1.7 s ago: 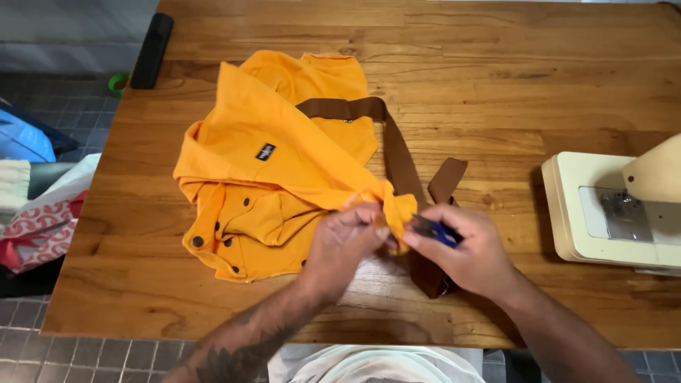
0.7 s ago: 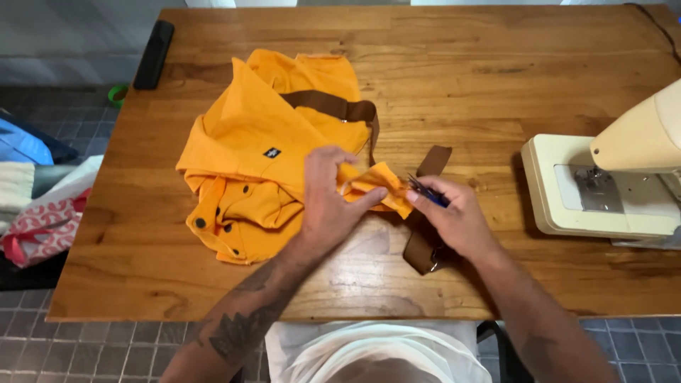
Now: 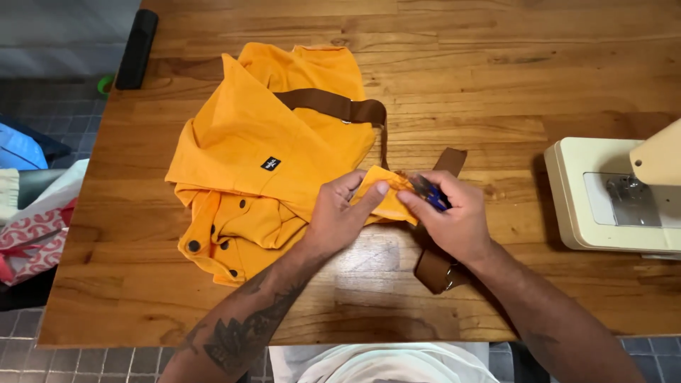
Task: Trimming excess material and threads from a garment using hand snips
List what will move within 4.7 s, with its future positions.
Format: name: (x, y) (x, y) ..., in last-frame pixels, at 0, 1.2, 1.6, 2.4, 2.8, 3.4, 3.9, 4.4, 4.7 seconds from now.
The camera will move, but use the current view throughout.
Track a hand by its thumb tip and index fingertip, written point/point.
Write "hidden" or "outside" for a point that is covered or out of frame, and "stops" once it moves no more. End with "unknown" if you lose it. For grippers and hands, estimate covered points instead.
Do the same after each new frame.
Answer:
blue-handled thread snips: (429, 193) (423, 221) (446, 180) (411, 209) (412, 211) (411, 215) (412, 222) (433, 213) (448, 208)
left hand: (392, 182)/(394, 182) (397, 193)/(397, 196) (394, 197)/(393, 198) (394, 191)/(393, 199) (391, 195)/(390, 198) (399, 196)/(399, 202) (405, 200)/(402, 202) (394, 199)/(392, 208) (401, 209)/(405, 210)
right hand: (399, 190)/(410, 175) (398, 225)/(393, 198) (439, 188)/(421, 179) (421, 196)/(407, 219) (420, 197)/(402, 224) (419, 200)/(393, 218) (415, 211)/(398, 225) (431, 205)/(413, 213) (405, 203)/(404, 197)

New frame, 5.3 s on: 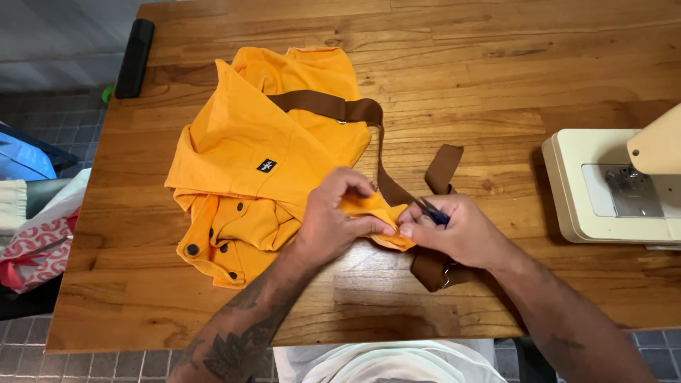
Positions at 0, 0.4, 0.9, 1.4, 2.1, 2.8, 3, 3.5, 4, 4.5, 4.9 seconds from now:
blue-handled thread snips: (432, 213) (424, 219) (423, 216) (423, 219) (421, 208) (426, 203) (431, 204) (424, 216) (411, 214) stops
left hand: (392, 228)/(370, 195) (399, 217)/(388, 214) (392, 218)/(390, 208) (394, 220)/(389, 213) (393, 217)/(392, 213) (397, 232)/(393, 205) (390, 220)/(389, 215) (385, 214)/(387, 211) (387, 219)/(392, 212) (387, 220)/(392, 212) (392, 218)/(394, 210)
right hand: (400, 233)/(405, 230) (402, 225)/(405, 215) (399, 220)/(398, 216) (400, 216)/(398, 213) (399, 221)/(400, 218) (397, 223)/(400, 215) (413, 209)/(408, 181) (428, 224)/(426, 199) (416, 217)/(417, 204) (417, 219)/(414, 205) (420, 218)/(409, 204)

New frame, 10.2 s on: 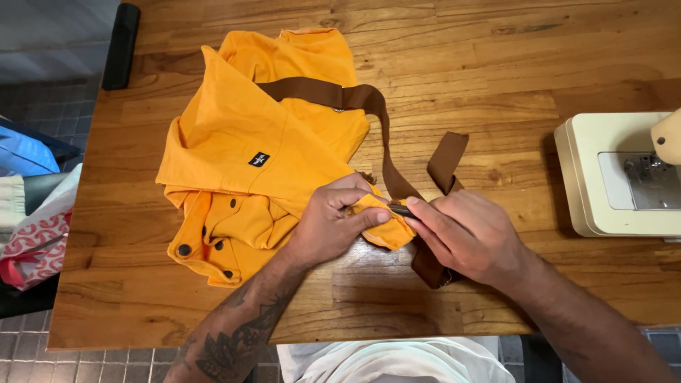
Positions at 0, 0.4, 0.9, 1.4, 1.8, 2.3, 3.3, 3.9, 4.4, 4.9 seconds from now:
blue-handled thread snips: (403, 211) (402, 212) (446, 216) (451, 210) (449, 204) (476, 185) (455, 202) (420, 212) (411, 211) (403, 210)
left hand: (390, 214)/(388, 209) (393, 214)/(389, 211) (398, 226)/(391, 211) (399, 228)/(389, 220) (399, 223)/(391, 215) (400, 223)/(395, 212) (397, 225)/(393, 219) (391, 230)/(387, 207) (382, 213)/(380, 199) (383, 214)/(381, 199)
right hand: (415, 219)/(407, 200) (412, 219)/(405, 203) (399, 231)/(405, 203) (402, 213)/(405, 209) (401, 213)/(405, 198) (423, 191)/(427, 185) (406, 198)/(407, 197) (413, 222)/(412, 189) (421, 219)/(416, 195) (418, 220)/(410, 195)

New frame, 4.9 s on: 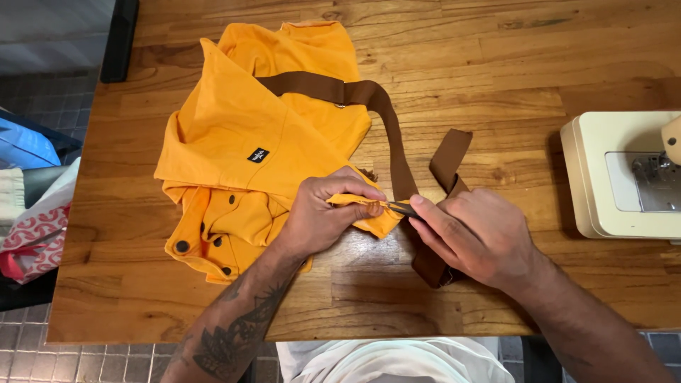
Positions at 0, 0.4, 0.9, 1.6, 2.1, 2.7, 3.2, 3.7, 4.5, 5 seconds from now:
left hand: (384, 213)/(382, 197) (386, 213)/(382, 198) (388, 215)/(384, 198) (389, 216)/(385, 200) (390, 219)/(387, 202) (390, 220)/(387, 206) (387, 220)/(388, 205) (388, 213)/(389, 195) (386, 210)/(389, 206) (391, 216)/(393, 215)
right hand: (419, 219)/(411, 194) (418, 220)/(410, 195) (413, 224)/(407, 200) (414, 224)/(404, 206) (416, 227)/(407, 206) (411, 230)/(401, 208) stops

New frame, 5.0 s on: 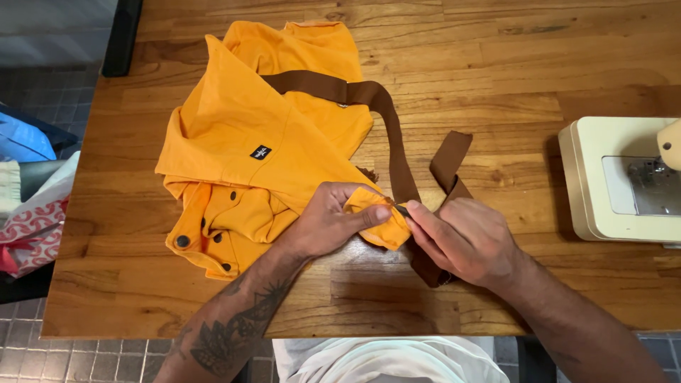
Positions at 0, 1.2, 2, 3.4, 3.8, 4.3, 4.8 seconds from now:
blue-handled thread snips: (403, 211) (422, 210) (449, 199) (424, 209) (424, 237) (431, 247) (421, 234)
left hand: (393, 215)/(395, 214) (392, 213)/(398, 213) (401, 222)/(404, 217) (391, 223)/(389, 214) (386, 217)/(374, 222) (381, 206)/(368, 223) (401, 222)/(387, 208)
right hand: (413, 220)/(405, 202) (417, 219)/(424, 190) (409, 204)/(413, 204) (425, 216)/(427, 191) (407, 225)/(410, 208) (425, 226)/(419, 214) (397, 221)/(405, 212)

